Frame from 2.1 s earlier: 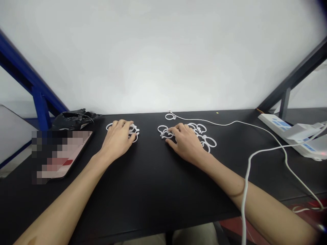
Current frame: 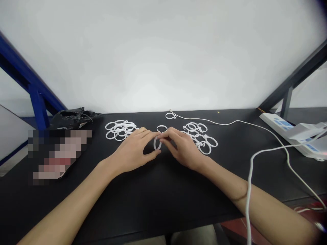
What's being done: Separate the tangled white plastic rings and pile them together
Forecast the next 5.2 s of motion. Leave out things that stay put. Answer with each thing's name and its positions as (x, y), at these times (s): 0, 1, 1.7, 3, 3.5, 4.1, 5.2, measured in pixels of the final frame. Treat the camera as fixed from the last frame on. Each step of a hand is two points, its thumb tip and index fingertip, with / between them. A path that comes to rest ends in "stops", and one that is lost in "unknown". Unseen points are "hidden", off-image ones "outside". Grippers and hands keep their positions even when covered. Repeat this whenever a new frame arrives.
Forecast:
white plastic ring: (157, 143) (154, 138) (136, 129) hidden hidden hidden hidden
white plastic ring: (162, 129) (162, 129) (162, 129) (152, 137) (152, 138) (154, 139) (139, 129)
left hand: (160, 150)/(161, 138) (158, 144)/(153, 135) (139, 132)/(137, 122) (154, 143)/(156, 130) (156, 143)/(157, 133) (158, 144)/(158, 134) (107, 130)/(111, 120)
right hand: (162, 140)/(159, 141) (164, 138)/(161, 136) (169, 138)/(168, 133) (163, 137)/(155, 135) (162, 138)/(160, 138) (163, 137)/(160, 137) (169, 136)/(170, 131)

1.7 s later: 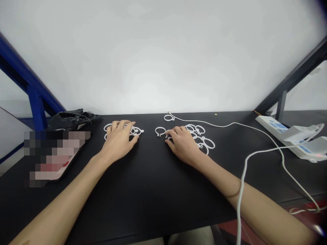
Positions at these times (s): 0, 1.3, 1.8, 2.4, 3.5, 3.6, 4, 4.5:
white plastic ring: (160, 131) (150, 139) (150, 139) (152, 140) (138, 131) (138, 131) (138, 131) hidden
white plastic ring: hidden hidden hidden hidden (171, 134) (171, 134) (169, 136) (157, 138)
left hand: (137, 134)/(135, 124) (152, 144)/(155, 132) (154, 144)/(155, 135) (156, 145)/(156, 135) (106, 131)/(110, 121) (104, 132)/(110, 121) (118, 122)/(125, 117) (161, 146)/(158, 132)
right hand: (167, 140)/(166, 135) (161, 138)/(153, 136) (160, 139)/(158, 139) (161, 138)/(158, 139) (167, 137)/(168, 132) (168, 139)/(171, 133) (168, 138)/(168, 139) (158, 141)/(160, 142)

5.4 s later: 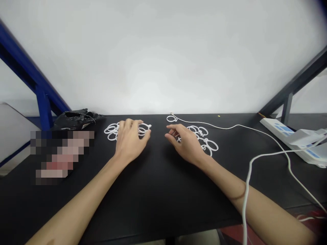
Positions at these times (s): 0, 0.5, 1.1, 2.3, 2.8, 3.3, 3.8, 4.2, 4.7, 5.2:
white plastic ring: hidden hidden hidden (161, 144) (161, 143) (151, 136) (139, 127) hidden hidden hidden
white plastic ring: hidden hidden hidden hidden hidden hidden hidden hidden (180, 139) (163, 146)
left hand: (149, 129)/(143, 123) (144, 127)/(138, 122) (167, 155)/(170, 152) (166, 147)/(158, 149) (168, 147)/(159, 148) (158, 137)/(153, 133) (144, 126)/(138, 122) (162, 143)/(163, 139) (169, 155)/(172, 152) (166, 146)/(168, 142)
right hand: (167, 135)/(166, 128) (173, 132)/(173, 131) (185, 131)/(184, 132) (166, 140)/(164, 139) (165, 139)/(163, 142) (167, 136)/(166, 131) (174, 131)/(173, 131) (185, 128)/(188, 133) (178, 140)/(178, 139) (169, 144)/(162, 147)

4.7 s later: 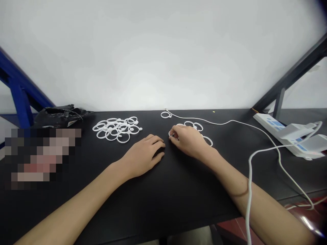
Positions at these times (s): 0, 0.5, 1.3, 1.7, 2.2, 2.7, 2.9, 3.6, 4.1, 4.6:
white plastic ring: (174, 135) (156, 143) (158, 138) (150, 135) (147, 137) (152, 134) (154, 138) (142, 129) (138, 125) hidden
white plastic ring: hidden hidden (160, 136) (163, 133) (169, 133) (169, 134) (169, 134) (168, 136) (168, 136) (166, 142)
left hand: (163, 152)/(165, 149) (158, 143)/(162, 139) (161, 145)/(164, 130) (154, 140)/(154, 131) (152, 139)/(146, 135) (157, 140)/(154, 130) (160, 144)/(158, 130) (148, 132)/(143, 122) (139, 128)/(139, 117) (149, 132)/(150, 121)
right hand: (172, 136)/(172, 136) (162, 140)/(155, 144) (162, 139)/(155, 126) (165, 131)/(165, 131) (174, 128)/(172, 129) (162, 134)/(155, 128) (160, 134)/(155, 134) (164, 133)/(166, 129) (165, 137)/(169, 132) (169, 136)/(166, 134)

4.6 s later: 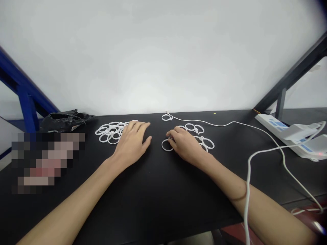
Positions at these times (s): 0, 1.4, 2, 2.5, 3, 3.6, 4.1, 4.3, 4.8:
white plastic ring: (168, 145) (149, 138) (137, 126) hidden hidden hidden hidden hidden hidden
white plastic ring: (166, 117) (166, 117) (166, 117) (157, 142) (163, 149) (143, 131) (143, 133) hidden hidden
white plastic ring: hidden hidden hidden hidden (182, 127) (182, 127) (179, 132) (174, 132) (164, 141)
left hand: (150, 135)/(151, 125) (153, 141)/(151, 133) (132, 138)/(137, 127) (158, 145)/(157, 129) (166, 154)/(166, 143) (146, 132)/(145, 121) (147, 135)/(147, 122) (156, 141)/(157, 127) (160, 142)/(160, 143)
right hand: (170, 138)/(167, 136) (163, 133)/(163, 129) (171, 121)/(172, 116) (164, 141)/(160, 140) (167, 147)/(165, 149) (177, 132)/(180, 127) (178, 135)/(177, 135) (175, 137)/(173, 138) (173, 137)/(168, 137)

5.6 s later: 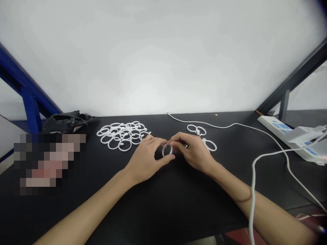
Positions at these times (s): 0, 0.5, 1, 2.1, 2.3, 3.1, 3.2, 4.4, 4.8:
white plastic ring: (167, 150) (147, 132) hidden hidden hidden hidden hidden hidden hidden
white plastic ring: (201, 131) hidden hidden (168, 142) (170, 143) (162, 146) (164, 146) (168, 153) (168, 153)
white plastic ring: (192, 128) (192, 128) (192, 128) hidden hidden (179, 129) (179, 129) (165, 145) (166, 147)
left hand: (173, 155)/(169, 147) (151, 132)/(146, 123) (167, 147)/(167, 143) (171, 148)/(169, 139) (171, 148)/(169, 141) (167, 142)/(162, 149) (170, 145)/(165, 149) (170, 144)/(162, 148) (172, 148)/(167, 140)
right hand: (171, 142)/(170, 146) (189, 130)/(190, 128) (200, 127)/(196, 128) (176, 143)/(170, 143) (178, 141)/(172, 135) (189, 131)/(184, 129) (189, 131)/(184, 128) (176, 144)/(171, 145) (176, 145)/(170, 146)

